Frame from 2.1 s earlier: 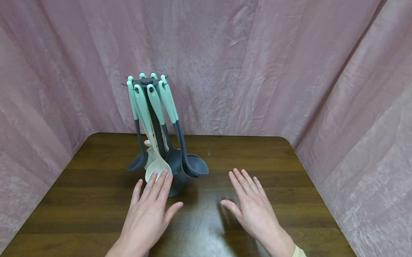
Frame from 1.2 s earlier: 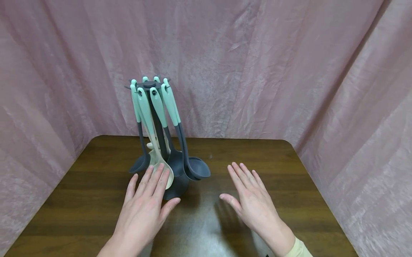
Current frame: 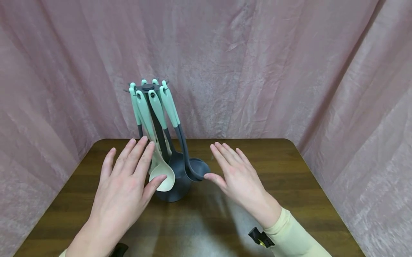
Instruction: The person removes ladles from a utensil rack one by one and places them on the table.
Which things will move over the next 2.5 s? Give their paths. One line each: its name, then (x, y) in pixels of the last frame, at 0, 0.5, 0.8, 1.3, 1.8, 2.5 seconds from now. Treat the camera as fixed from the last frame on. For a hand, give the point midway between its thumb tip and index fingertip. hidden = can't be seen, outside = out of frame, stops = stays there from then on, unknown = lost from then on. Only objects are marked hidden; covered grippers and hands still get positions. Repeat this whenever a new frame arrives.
left hand: (157, 158) (153, 142) (153, 133) (153, 121) (158, 107) (161, 95)
right hand: (207, 161) (199, 155) (195, 151) (190, 146) (186, 144) (183, 139)

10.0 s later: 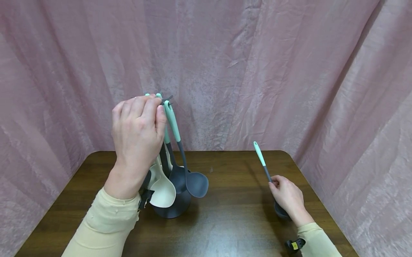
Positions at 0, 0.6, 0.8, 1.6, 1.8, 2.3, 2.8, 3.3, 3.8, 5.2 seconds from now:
gray ladle with mint handle: (268, 174) (275, 178) (277, 178) (286, 181) (288, 182) (290, 181) (293, 183) (295, 183) (296, 183) (301, 185)
right hand: (267, 182) (275, 184) (277, 185) (286, 186) (287, 187) (290, 188) (294, 188) (295, 189) (296, 190) (301, 189)

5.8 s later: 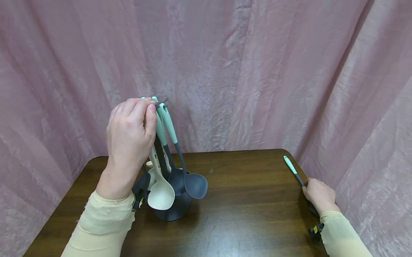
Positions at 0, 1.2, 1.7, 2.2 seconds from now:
right hand: (302, 186) (248, 169) (224, 168) (207, 166)

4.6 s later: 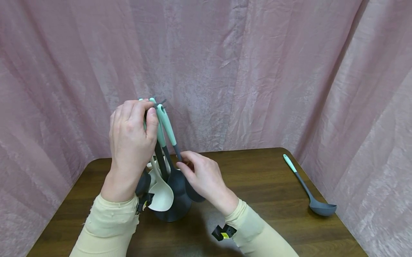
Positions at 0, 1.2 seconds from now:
gray shallow ladle with mint handle: (178, 153) (188, 151)
right hand: (177, 161) (185, 160)

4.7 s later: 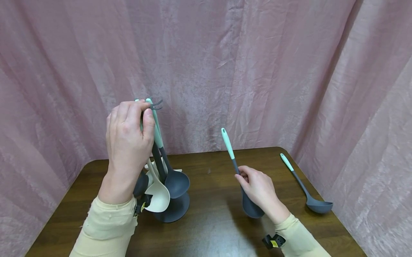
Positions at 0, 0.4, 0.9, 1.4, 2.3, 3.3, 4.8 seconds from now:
gray shallow ladle with mint handle: (238, 171) (246, 172) (253, 173) (259, 174) (269, 178) (280, 180) (284, 181)
right hand: (233, 174) (242, 175) (249, 176) (256, 177) (266, 180) (277, 182) (282, 184)

